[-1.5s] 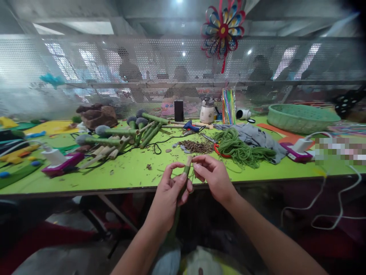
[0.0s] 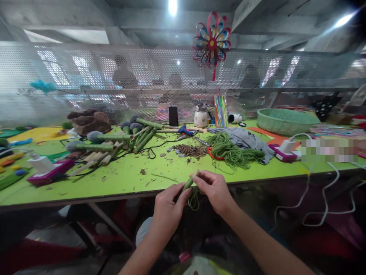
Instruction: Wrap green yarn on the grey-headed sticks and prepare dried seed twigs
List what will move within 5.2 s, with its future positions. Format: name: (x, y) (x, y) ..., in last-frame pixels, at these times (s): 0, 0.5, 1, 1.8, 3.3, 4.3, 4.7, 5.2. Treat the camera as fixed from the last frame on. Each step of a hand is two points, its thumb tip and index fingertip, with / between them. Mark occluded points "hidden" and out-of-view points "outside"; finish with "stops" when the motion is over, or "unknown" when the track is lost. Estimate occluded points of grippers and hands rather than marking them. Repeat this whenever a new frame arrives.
green yarn strand: (194, 200) (197, 204) (197, 204) (201, 204) (199, 204) (195, 200) (194, 197) (194, 200)
left hand: (190, 191)/(190, 188) (196, 200)/(195, 204) (190, 199)/(192, 193) (193, 200)/(192, 193) (192, 195)/(193, 195) (188, 196)/(189, 194) (192, 193)/(195, 206) (192, 194)/(195, 197)
right hand: (194, 179)/(192, 182) (196, 184)/(193, 185) (197, 184)/(193, 182) (201, 183)/(197, 182) (199, 182)/(193, 182) stops

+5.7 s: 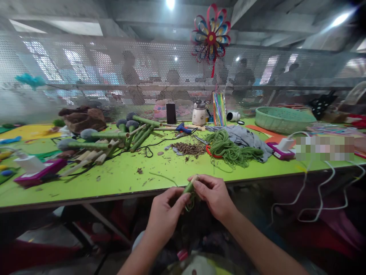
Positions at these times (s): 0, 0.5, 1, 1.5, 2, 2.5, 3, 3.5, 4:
grey-headed stick wrapped in green yarn: (186, 191) (186, 194) (188, 193) (184, 197) (178, 219) (186, 198) (185, 201) (186, 203) (183, 200)
left hand: (190, 195)/(190, 196) (190, 197)/(188, 195) (191, 196)/(194, 201) (192, 200)/(195, 192) (191, 192)/(197, 211) (187, 200)/(194, 203) (190, 205)/(193, 199) (189, 206)/(192, 217) (191, 201)/(192, 201)
right hand: (195, 183)/(189, 182) (195, 185)/(192, 185) (194, 185)/(189, 186) (195, 182)/(196, 191) (194, 186)/(193, 196) (190, 198)/(188, 202) (191, 200)/(185, 199) (191, 198)/(186, 199) (192, 192)/(186, 193)

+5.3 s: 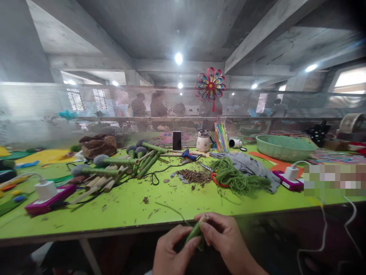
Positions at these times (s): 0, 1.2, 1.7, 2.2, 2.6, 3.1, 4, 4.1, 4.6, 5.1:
grey-headed stick wrapped in green yarn: (192, 236) (189, 241) (193, 225) (196, 230) (195, 227) (188, 254) (195, 222) (195, 222) (188, 248) (195, 216)
green yarn strand: (201, 244) (203, 233) (203, 235) (204, 231) (206, 233) (205, 231) (205, 233) (204, 235) (206, 226) (199, 236)
left hand: (200, 238)/(199, 237) (199, 225)/(201, 231) (198, 223)/(200, 239) (201, 228)/(207, 247) (203, 228)/(203, 233) (202, 223)/(206, 235) (201, 224)/(201, 224) (202, 224)/(201, 223) (198, 221)/(205, 236) (200, 220)/(199, 215)
right hand: (202, 224)/(195, 226) (201, 208)/(193, 209) (201, 216)/(196, 219) (203, 216)/(200, 217) (203, 213)/(197, 212) (204, 213)/(196, 214) (203, 213)/(196, 213) (203, 213)/(196, 212) (205, 213)/(196, 213) (203, 207)/(197, 206)

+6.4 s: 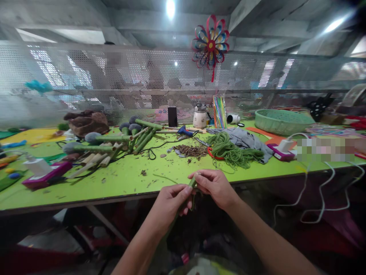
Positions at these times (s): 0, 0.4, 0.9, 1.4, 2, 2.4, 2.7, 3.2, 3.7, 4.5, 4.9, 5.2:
grey-headed stick wrapped in green yarn: (188, 192) (186, 186) (181, 208) (185, 189) (188, 188) (185, 191) (181, 217) (187, 194) (180, 213) (181, 214) (186, 191) (186, 189)
green yarn strand: (194, 200) (196, 201) (197, 199) (197, 202) (197, 203) (196, 204) (199, 204) (197, 192) (197, 190) (200, 201) (193, 190) (194, 194)
left hand: (193, 188)/(196, 198) (193, 187)/(191, 184) (193, 188)/(196, 195) (189, 193)/(190, 185) (191, 190)/(192, 196) (190, 193)/(189, 192) (195, 195)/(199, 202) (195, 196)/(197, 190) (192, 193)/(198, 199) (193, 194)/(202, 199) (189, 190)/(190, 183) (188, 189)/(189, 178)

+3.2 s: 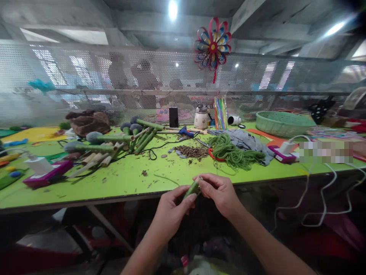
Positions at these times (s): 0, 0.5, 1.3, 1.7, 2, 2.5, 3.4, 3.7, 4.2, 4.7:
grey-headed stick wrapped in green yarn: (188, 194) (181, 214) (182, 214) (188, 192) (187, 189) (188, 189) (160, 222) (161, 224) (197, 203) (180, 208)
green yarn strand: (199, 192) (199, 191) (201, 201) (195, 191) (195, 194) (198, 202) (200, 196) (203, 199) (207, 204) (196, 194)
left hand: (197, 196)/(198, 190) (194, 194)/(200, 200) (195, 194)/(203, 200) (191, 190)/(191, 183) (190, 189)/(191, 178) (189, 191)/(191, 179) (190, 199)/(196, 182) (192, 201)/(200, 185) (204, 204)/(204, 190) (194, 178)/(197, 183)
right hand: (200, 182)/(193, 181) (199, 183)/(191, 182) (198, 181)/(194, 185) (199, 178)/(192, 182) (199, 183)/(193, 184) (200, 184)/(195, 185) (200, 183)/(199, 187) (202, 184)/(202, 191) (204, 192)/(203, 199) (194, 169)/(191, 174)

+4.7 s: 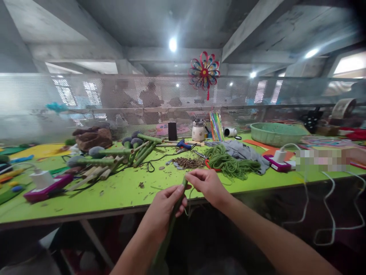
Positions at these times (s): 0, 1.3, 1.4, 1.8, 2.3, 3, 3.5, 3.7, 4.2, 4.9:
grey-headed stick wrapped in green yarn: (173, 217) (176, 203) (176, 201) (170, 198) (172, 176) (166, 207) (173, 176) (173, 175) (168, 204) (170, 210)
green yarn strand: (189, 202) (184, 176) (184, 174) (178, 176) (178, 174) (178, 178) (178, 175) (179, 175) (180, 174) (182, 180)
left hand: (187, 186)/(191, 193) (178, 174)/(182, 176) (178, 174)/(182, 177) (177, 174)/(177, 176) (177, 172)/(175, 169) (178, 175)/(179, 180) (181, 173)/(178, 178) (181, 173)/(177, 178) (178, 174)/(180, 177) (179, 175)/(176, 178)
right hand: (187, 177)/(185, 182) (179, 164)/(178, 167) (179, 165)/(179, 168) (176, 166)/(178, 170) (177, 165)/(174, 168) (178, 167)/(175, 172) (179, 162)/(176, 168) (179, 161)/(174, 169) (177, 164)/(173, 169) (179, 165)/(178, 171)

